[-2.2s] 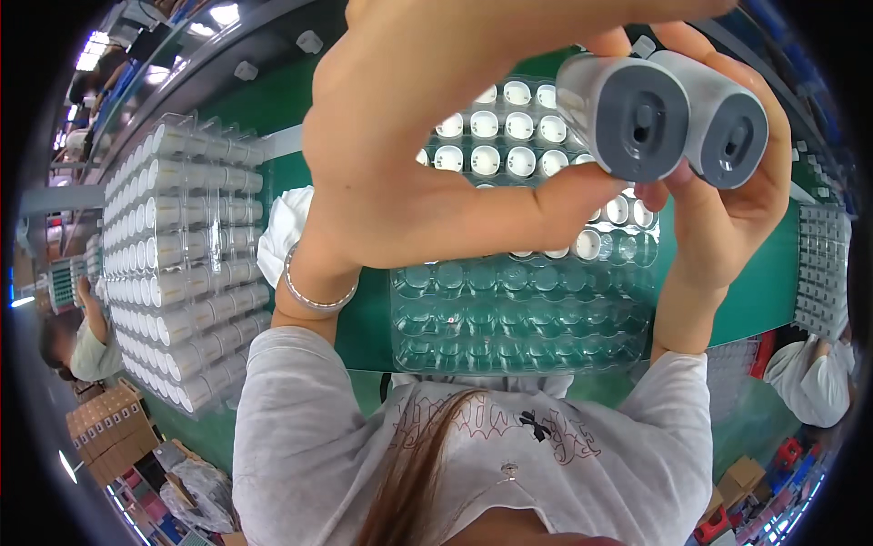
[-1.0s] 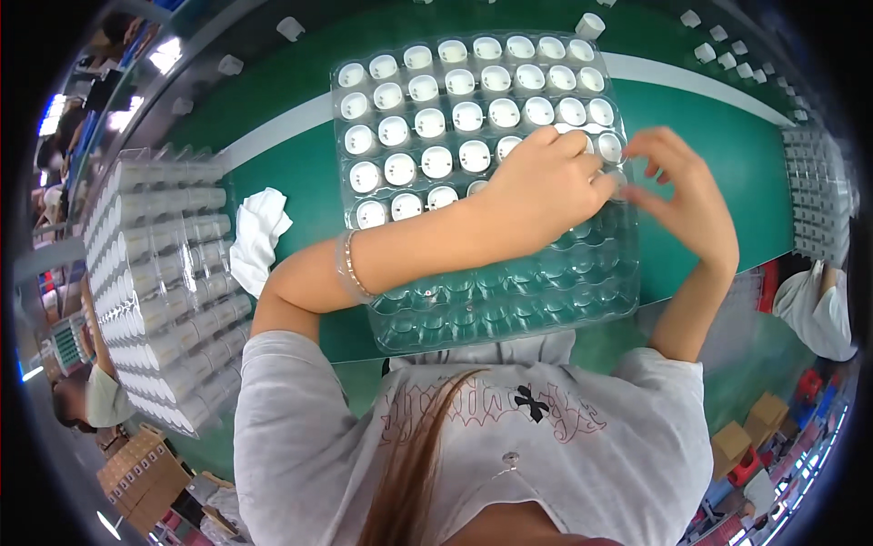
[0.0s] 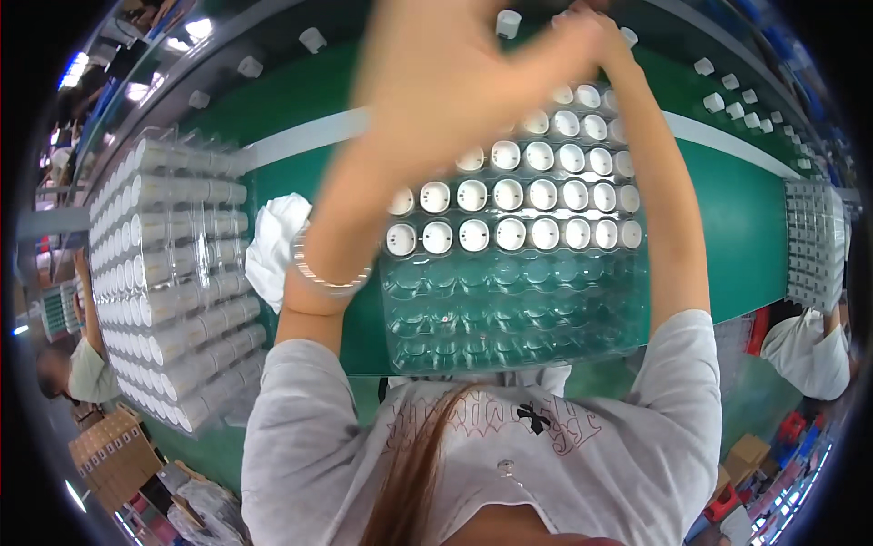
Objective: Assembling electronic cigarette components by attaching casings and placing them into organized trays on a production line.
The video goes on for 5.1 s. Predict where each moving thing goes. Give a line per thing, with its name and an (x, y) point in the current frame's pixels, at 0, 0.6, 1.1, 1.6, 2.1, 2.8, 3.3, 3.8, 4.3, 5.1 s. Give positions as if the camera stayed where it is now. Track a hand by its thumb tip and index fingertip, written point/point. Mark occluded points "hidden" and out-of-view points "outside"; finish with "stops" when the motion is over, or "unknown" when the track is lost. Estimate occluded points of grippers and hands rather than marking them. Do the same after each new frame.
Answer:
white vape pod with gray cap: hidden (551, 10) (601, 29) (604, 81) (606, 81) (615, 101) (589, 73) (563, 53) (562, 46) (565, 46)
white vape pod with gray cap: hidden hidden hidden (710, 116) (711, 118) (701, 127) (665, 93) (645, 59) (699, 38) (655, 113)
left hand: (616, 75)/(589, 8) (737, 252)/(784, 66) (564, 78)/outside (568, 149)/(558, 41) (587, 182)/(570, 73) (580, 30)/(570, 100) outside/(547, 67) outside/(535, 57) outside/(530, 50) (552, 13)/(541, 51)
right hand: (556, 16)/(568, 13) (556, 8)/(569, 4) (613, 63)/(595, 12) (692, 165)/(724, 55) (697, 169)/(720, 55) (810, 174)/(669, 117) (746, 90)/(647, 101) (704, 62)/(631, 57) (746, 65)/(659, 7) (715, 218)/(660, 57)

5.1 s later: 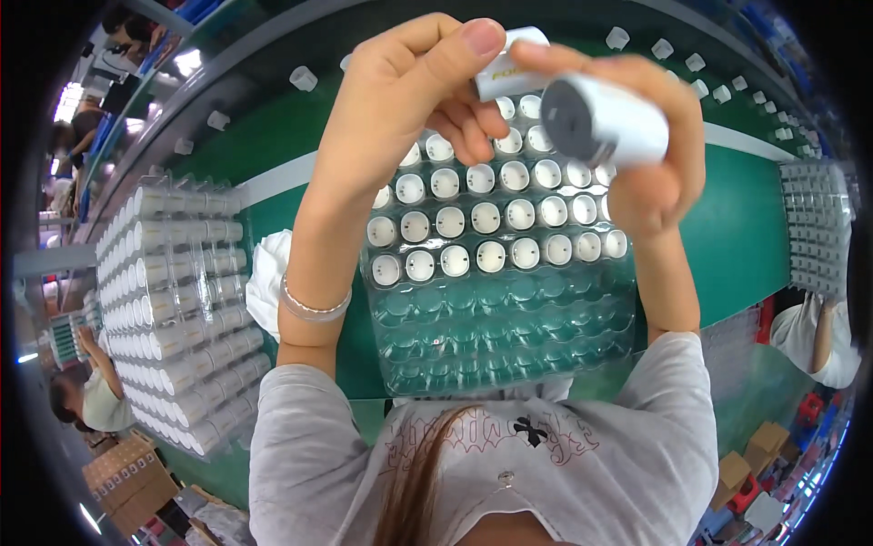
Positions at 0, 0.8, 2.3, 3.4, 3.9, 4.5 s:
white vape pod with gray cap: (510, 64) (507, 62) (529, 95) hidden hidden hidden
white vape pod with gray cap: (606, 121) (653, 50) (632, 290) (585, 34) hidden hidden
white vape pod with gray cap: hidden hidden (628, 76) (628, 76) (529, 84) (606, 57)
left hand: (487, 34)/(490, 73) (461, 22)/(473, 74) (487, 110)/(464, 67) unknown
right hand: (680, 228)/(609, 59) (719, 109)/(636, 27) (627, 384)/(657, 203) (602, 29)/(589, 33) (518, 67)/(535, 71) (584, 17)/(544, 45)

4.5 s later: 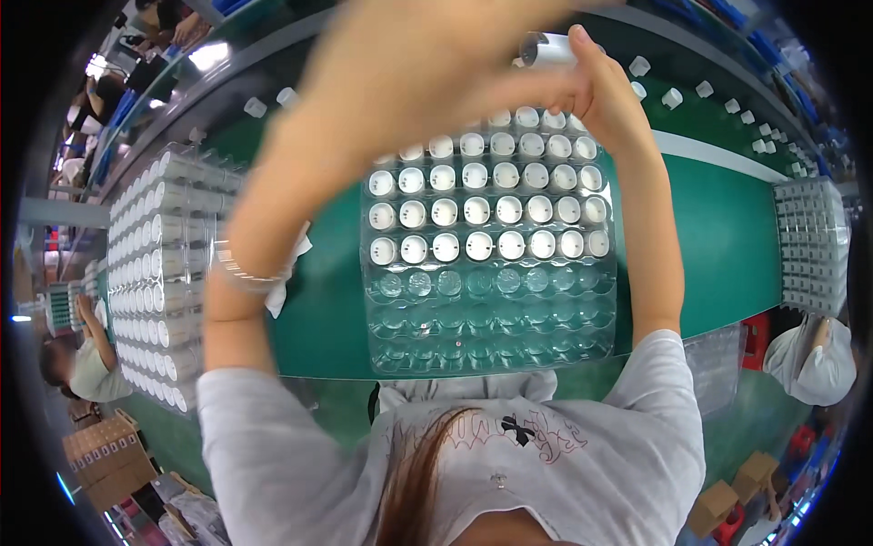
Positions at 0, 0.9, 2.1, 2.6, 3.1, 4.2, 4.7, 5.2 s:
white vape pod with gray cap: hidden (586, 90) (568, 77) (576, 73) (583, 85) (631, 279) (596, 272) (595, 274)
white vape pod with gray cap: (548, 51) (484, 82) (482, 77) (478, 73) (452, 92) (520, 223) (562, 262) (579, 278)
left hand: (535, 41)/outside (509, 150)/(459, 62) (491, 137)/(426, 37) (498, 140)/(410, 21) (487, 143)/outside (523, 226)/(581, 197) (565, 286)/(580, 265) (563, 304)/(564, 279)
right hand: (572, 36)/(539, 62) (661, 125)/(586, 71) (582, 134)/(616, 52) (597, 134)/(632, 58) (580, 132)/(625, 66) (650, 301)/(678, 241) (597, 278)/(593, 240) (581, 65)/(584, 40)

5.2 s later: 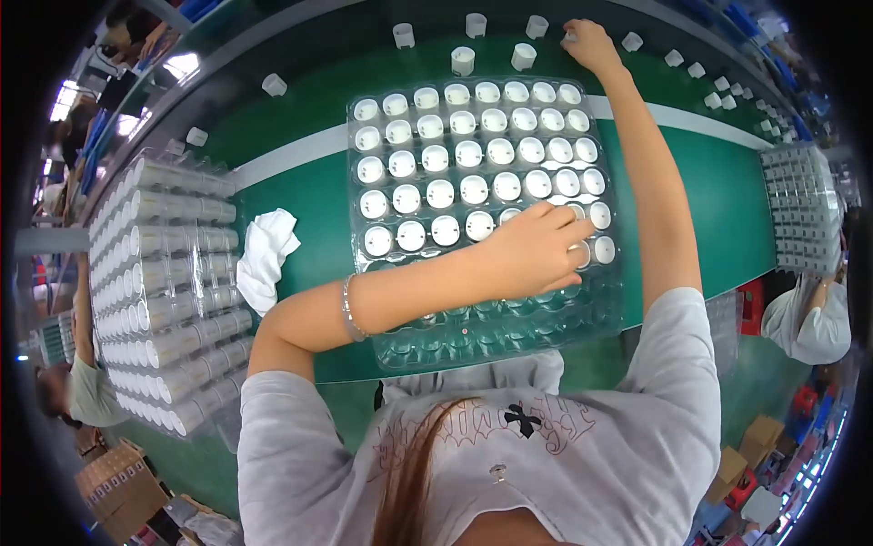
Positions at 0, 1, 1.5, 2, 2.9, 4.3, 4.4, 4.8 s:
white vape pod with gray cap: hidden (483, 45) (491, 59) (487, 72) (479, 112) (515, 166) (514, 149) (477, 73)
white vape pod with gray cap: (570, 37) (562, 33) (572, 46) (558, 61) (549, 53) (549, 50) (566, 36) (468, 235)
left hand: (568, 281)/(566, 256) (418, 140)/(406, 45) (444, 119)/(432, 39) (456, 69)/(454, 52) (462, 120)/(462, 16) (514, 183)/(568, 116) (504, 172)/(529, 89) (470, 71)/(489, 38)
right hand: (562, 41)/(564, 17) (555, 97)/(587, 11) (552, 115)/(600, 25) (607, 56)/(575, 23) (611, 31)/(564, 59) (619, 36)/(576, 60) (640, 38)/(581, 52) (520, 337)/(444, 167)

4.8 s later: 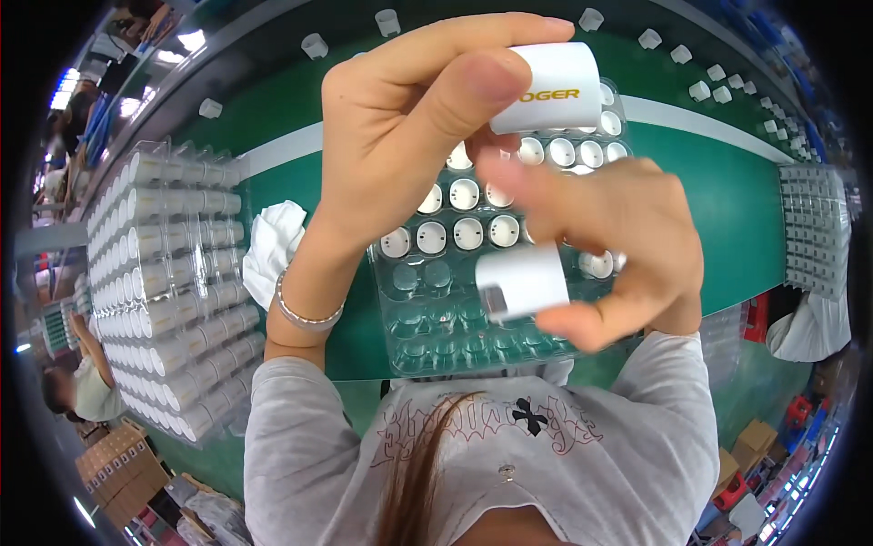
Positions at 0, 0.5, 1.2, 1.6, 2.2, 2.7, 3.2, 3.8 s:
white vape pod with gray cap: (546, 87) (502, 74) (511, 91) (536, 260) (543, 268) stops
white vape pod with gray cap: (522, 283) (617, 61) (600, 116) (585, 261) (574, 266) stops
white vape pod with gray cap: hidden hidden hidden hidden (546, 11) (540, 14) (547, 46) (534, 81)
white vape pod with gray cap: hidden hidden hidden hidden (616, 27) (615, 33) (608, 58) (636, 91)
left hand: (549, 93)/(552, 40) (499, 114)/(485, 33) (516, 138)/outside (527, 284)/(549, 259) (530, 274)/(563, 222) (441, 164)/(459, 90) (509, 98)/(504, 8) (489, 131)/(511, 43)
right hand: (555, 377)/(500, 199) (674, 90)/(621, 20) (573, 154)/(620, 88) (594, 279)/(580, 256) (623, 35)/(631, 14) (534, 22)/outside (568, 88)/(569, 9) (627, 148)/(653, 43)

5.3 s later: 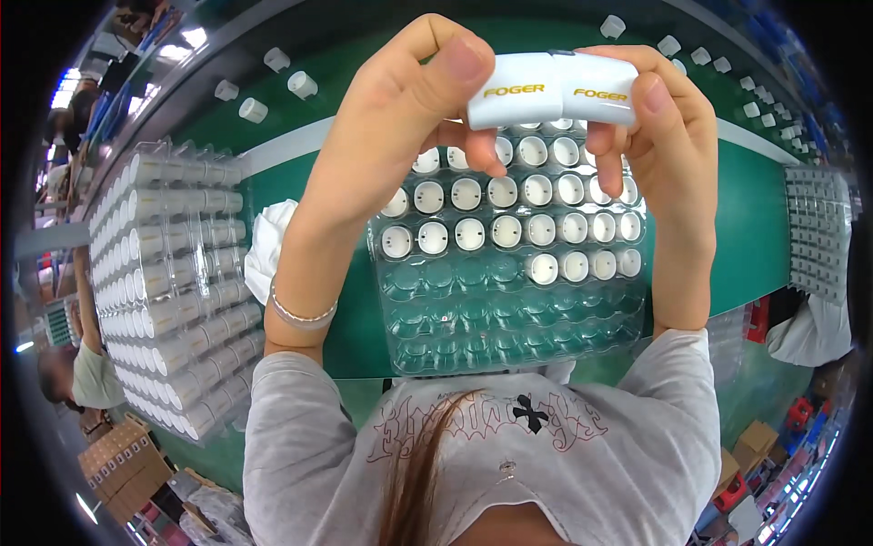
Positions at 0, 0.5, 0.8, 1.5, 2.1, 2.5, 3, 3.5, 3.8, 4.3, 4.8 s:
white vape pod with gray cap: (516, 90) (518, 169) (521, 208) (491, 84) (441, 92) (470, 271) stops
white vape pod with gray cap: (596, 87) (591, 91) (595, 92) (603, 56) (647, 93) (511, 276) stops
white vape pod with gray cap: hidden hidden hidden hidden hidden (583, 59) (583, 59) (571, 51) (572, 31) (545, 67) (558, 80)
white vape pod with gray cap: hidden hidden hidden hidden hidden (641, 70) (615, 47) (620, 52) (627, 59) (663, 101) (675, 104)
left hand: (427, 60)/(478, 70) (528, 195)/(602, 84) (507, 224)/(550, 130) (468, 119)/(482, 15) (477, 140)/(377, 20) (466, 297)/(485, 258) (466, 244)/(485, 165) (477, 59)/outside (547, 77)/(577, 34) (548, 140)/outside (540, 138)/outside
right hand: (645, 75)/(570, 60) (634, 104)/(591, 58) (655, 84)/(591, 55) (617, 98)/(621, 30) (618, 145)/(670, 78) (528, 292)/(504, 259) (607, 56)/(599, 38) (565, 65)/(559, 41) (566, 65)/(550, 11) (623, 165)/(677, 60) (621, 156)/(693, 80)

